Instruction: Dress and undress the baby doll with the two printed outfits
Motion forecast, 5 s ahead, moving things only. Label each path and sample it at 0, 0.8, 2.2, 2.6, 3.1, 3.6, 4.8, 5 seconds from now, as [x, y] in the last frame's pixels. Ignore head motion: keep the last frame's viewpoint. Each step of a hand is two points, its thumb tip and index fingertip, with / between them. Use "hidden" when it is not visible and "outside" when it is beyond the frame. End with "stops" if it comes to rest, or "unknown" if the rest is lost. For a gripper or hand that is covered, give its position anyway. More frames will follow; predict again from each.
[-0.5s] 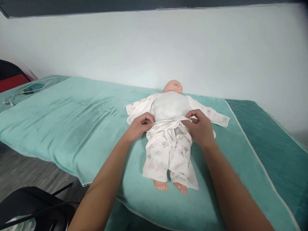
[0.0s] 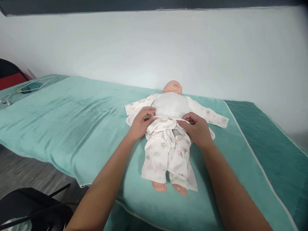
white printed baby pants: [168, 150] [168, 142] [169, 141] [170, 142] [170, 145] [169, 145] [170, 142] [169, 142]
left hand: [157, 118]/[154, 120] [152, 114]/[151, 112] [156, 108]/[159, 110] [158, 115]/[160, 111] [158, 109]/[159, 106] [163, 111]/[161, 108] [161, 100]/[157, 102] [161, 99]/[157, 101]
right hand: [178, 122]/[184, 124] [189, 116]/[189, 119] [185, 120]/[185, 115] [181, 122]/[186, 118] [189, 114]/[190, 114] [182, 113]/[184, 113] [181, 99]/[184, 103] [181, 98]/[183, 104]

